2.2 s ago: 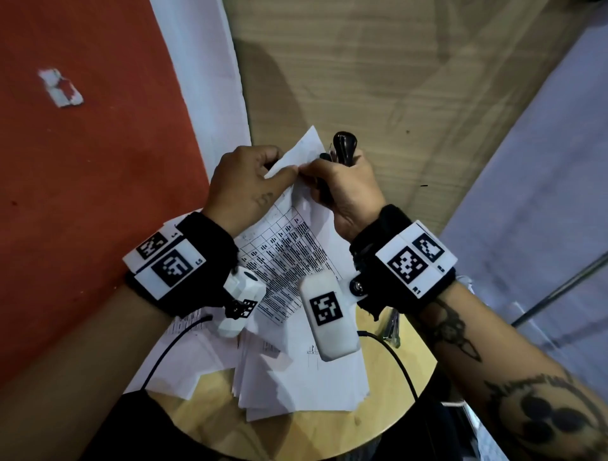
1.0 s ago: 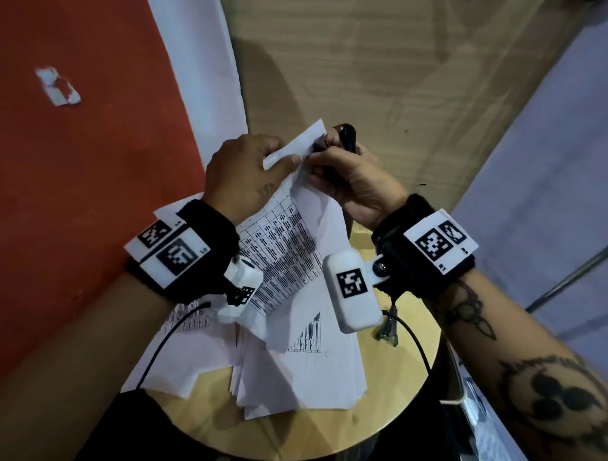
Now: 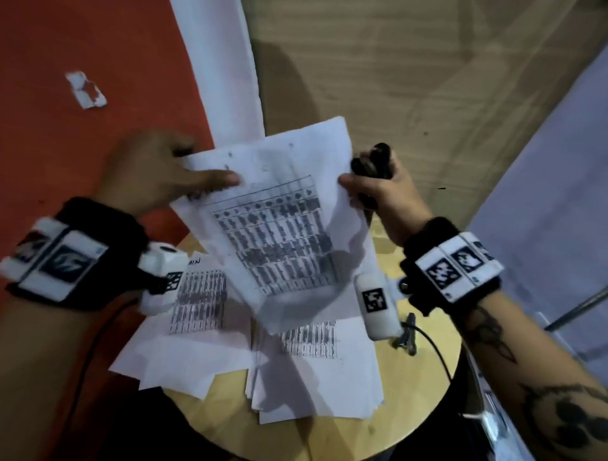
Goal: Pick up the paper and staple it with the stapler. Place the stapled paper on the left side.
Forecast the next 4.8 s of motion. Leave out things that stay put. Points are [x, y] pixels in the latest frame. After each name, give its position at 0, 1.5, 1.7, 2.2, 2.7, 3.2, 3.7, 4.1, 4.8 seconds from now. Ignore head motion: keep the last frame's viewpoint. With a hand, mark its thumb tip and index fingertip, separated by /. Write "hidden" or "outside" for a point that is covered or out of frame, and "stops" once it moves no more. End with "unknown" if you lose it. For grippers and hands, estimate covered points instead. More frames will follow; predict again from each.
small black stapler tool: [371, 169] [331, 329] [331, 329] [329, 330] [328, 329] [328, 329] [362, 284] [362, 230] [393, 178]
printed ADMIN paper set: [277, 233] [197, 320] stops
printed ADMIN paper set: [313, 352] [313, 352] [313, 352] [313, 352] [306, 332] [305, 333] [316, 313] [313, 292] [343, 232]
left hand: [244, 175]/[202, 180] [189, 293]/[166, 274] [262, 289]/[252, 279] [283, 297]/[269, 296] [285, 293]/[280, 282] [298, 321]/[272, 314] [287, 308]/[282, 305] [282, 286]/[275, 288] [327, 191]/[290, 88]
right hand: [339, 179]/[362, 159] [313, 325]/[327, 331] [314, 326]/[329, 330] [313, 326]/[328, 329] [313, 325]/[328, 328] [312, 326]/[327, 329] [347, 275]/[354, 279] [352, 246]/[352, 222] [374, 211]/[354, 171]

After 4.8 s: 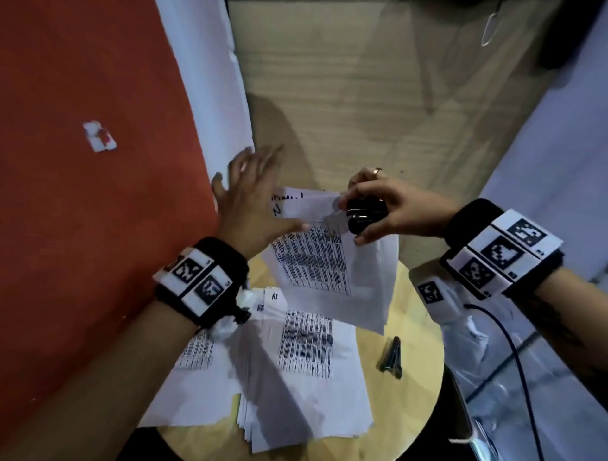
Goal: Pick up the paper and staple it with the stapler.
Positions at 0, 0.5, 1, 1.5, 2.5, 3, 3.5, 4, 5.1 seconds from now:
small black stapler tool: [366, 214] [379, 188] [359, 206] [344, 212] [335, 215] [344, 203] [340, 205] [346, 221] [328, 212]
printed ADMIN paper set: [328, 259] [322, 283] [316, 304] [316, 313] [300, 319] [314, 312] [306, 307] [281, 291] [284, 311]
left hand: [314, 225]/[282, 144] [340, 209]/[306, 212] [340, 207]/[324, 208] [341, 204]/[310, 206] [326, 224]/[322, 218] [322, 204]/[327, 199] [326, 193]/[306, 203] [313, 207]/[294, 212] [320, 203]/[315, 207]
right hand: [352, 241]/[335, 208] [345, 219]/[347, 166] [324, 228]/[346, 190] [332, 217]/[324, 191] [324, 216]/[311, 197] [318, 215]/[324, 186] [323, 209]/[322, 187] [333, 229]/[329, 209] [317, 221]/[318, 195]

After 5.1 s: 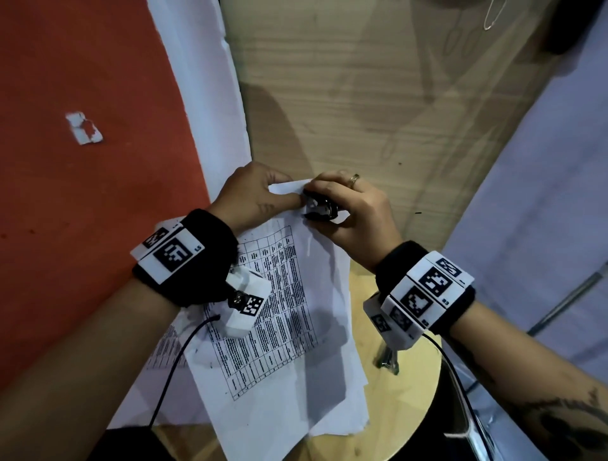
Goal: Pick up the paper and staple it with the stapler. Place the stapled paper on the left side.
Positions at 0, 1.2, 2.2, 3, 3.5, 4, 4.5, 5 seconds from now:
small black stapler tool: [320, 206] [337, 194] [338, 231] [340, 193] [310, 331] [312, 362] stops
printed ADMIN paper set: [271, 314] [295, 315] [266, 283] [262, 236] [172, 336] [179, 345] [179, 340] [179, 340]
printed ADMIN paper set: [337, 404] [337, 404] [337, 404] [337, 404] [337, 404] [337, 404] [337, 404] [293, 290]
left hand: [310, 197]/[306, 200] [313, 197]/[321, 189] [295, 202]/[256, 211] [241, 257]/[233, 246] [152, 333]/[140, 334] [170, 330]/[144, 330] [285, 320]/[264, 309] [289, 319]/[265, 311]
right hand: [308, 215]/[309, 187] [309, 209]/[317, 178] [321, 257]/[317, 228] [328, 200]/[322, 185] [294, 343]/[303, 333] [300, 374]/[304, 365] stops

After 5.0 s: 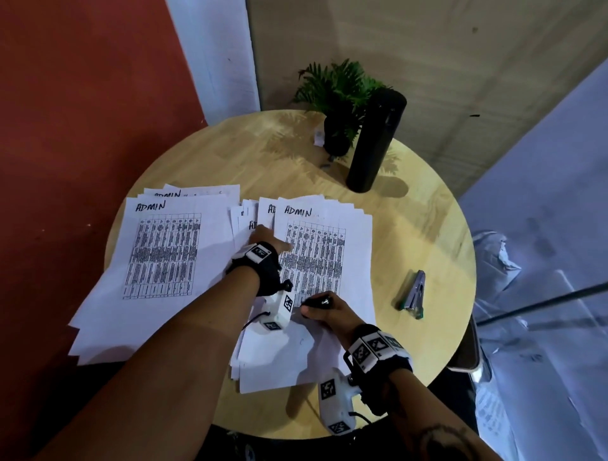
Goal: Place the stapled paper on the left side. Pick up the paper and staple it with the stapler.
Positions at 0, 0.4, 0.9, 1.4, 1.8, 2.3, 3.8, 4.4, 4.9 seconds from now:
small black stapler tool: [318, 303] [343, 303] [392, 238] [441, 168] [526, 127] outside outside outside [387, 45]
printed ADMIN paper set: [309, 280] [310, 267] [315, 253] [324, 185] [333, 184] [328, 196] hidden hidden [288, 136]
left hand: [293, 246]/[264, 233] [288, 240]/[282, 235] [282, 222]/[277, 208] [245, 174]/[227, 173] [246, 80]/[238, 41] outside unknown
right hand: [301, 315]/[311, 303] [324, 311]/[337, 298] [371, 245]/[378, 227] [450, 188]/[416, 152] [559, 167]/[474, 107] [509, 27]/outside unknown

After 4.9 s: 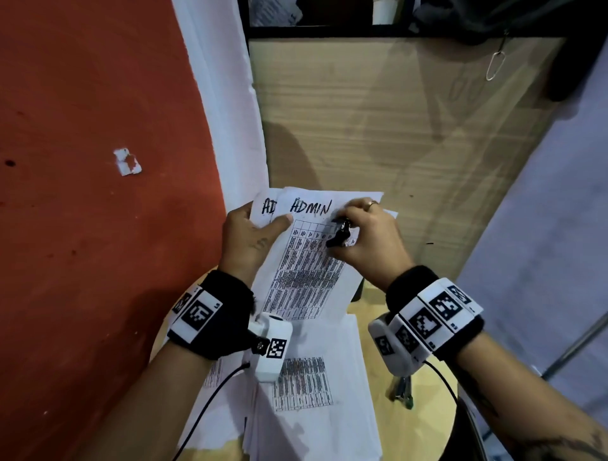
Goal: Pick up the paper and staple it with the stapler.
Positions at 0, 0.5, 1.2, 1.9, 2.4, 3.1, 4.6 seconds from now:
small black stapler tool: [339, 232] [334, 226] [317, 216] [320, 216] [325, 215] [331, 212] [364, 245]
printed ADMIN paper set: [306, 266] [313, 273] [314, 296] [317, 306] [320, 304] [323, 304] [295, 274]
left hand: [295, 214]/[289, 206] [305, 217]/[286, 188] [309, 211]/[306, 198] [306, 214]/[310, 203] [308, 216]/[311, 201] [316, 206]/[311, 198] [257, 265]/[254, 256]
right hand: [326, 249]/[331, 220] [318, 250]/[319, 217] [308, 230]/[307, 198] [310, 227]/[309, 199] [309, 221]/[311, 201] [309, 217]/[319, 202] [354, 256]/[354, 240]

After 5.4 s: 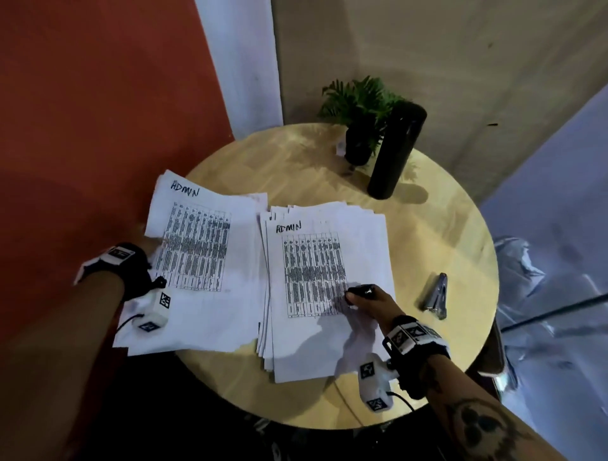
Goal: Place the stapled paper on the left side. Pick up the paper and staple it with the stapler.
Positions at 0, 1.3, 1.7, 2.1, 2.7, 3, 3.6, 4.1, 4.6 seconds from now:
small black stapler tool: [361, 293] [362, 293] [380, 277] [414, 208] [438, 172] [449, 169] [514, 131] [469, 116] [469, 120]
printed ADMIN paper set: [195, 261] [205, 320] stops
printed ADMIN paper set: [315, 290] [316, 290] [323, 282] [334, 253] [354, 201] [368, 196] [384, 254] [402, 306] [406, 319]
left hand: [161, 241]/[144, 238] [298, 277]/[276, 277] [296, 274]/[287, 265] [293, 241]/[286, 226] [262, 187]/[246, 180] [385, 80]/[332, 4] [442, 107]/[402, 113] [469, 113]/[413, 119] [444, 113]/[437, 114]
right hand: [344, 299]/[349, 294] [348, 297]/[355, 290] [362, 281]/[369, 274] [399, 214]/[404, 204] [421, 189]/[413, 164] [429, 190]/[418, 162] [461, 168]/[488, 95] [436, 154]/[441, 61] [444, 145]/[443, 76]

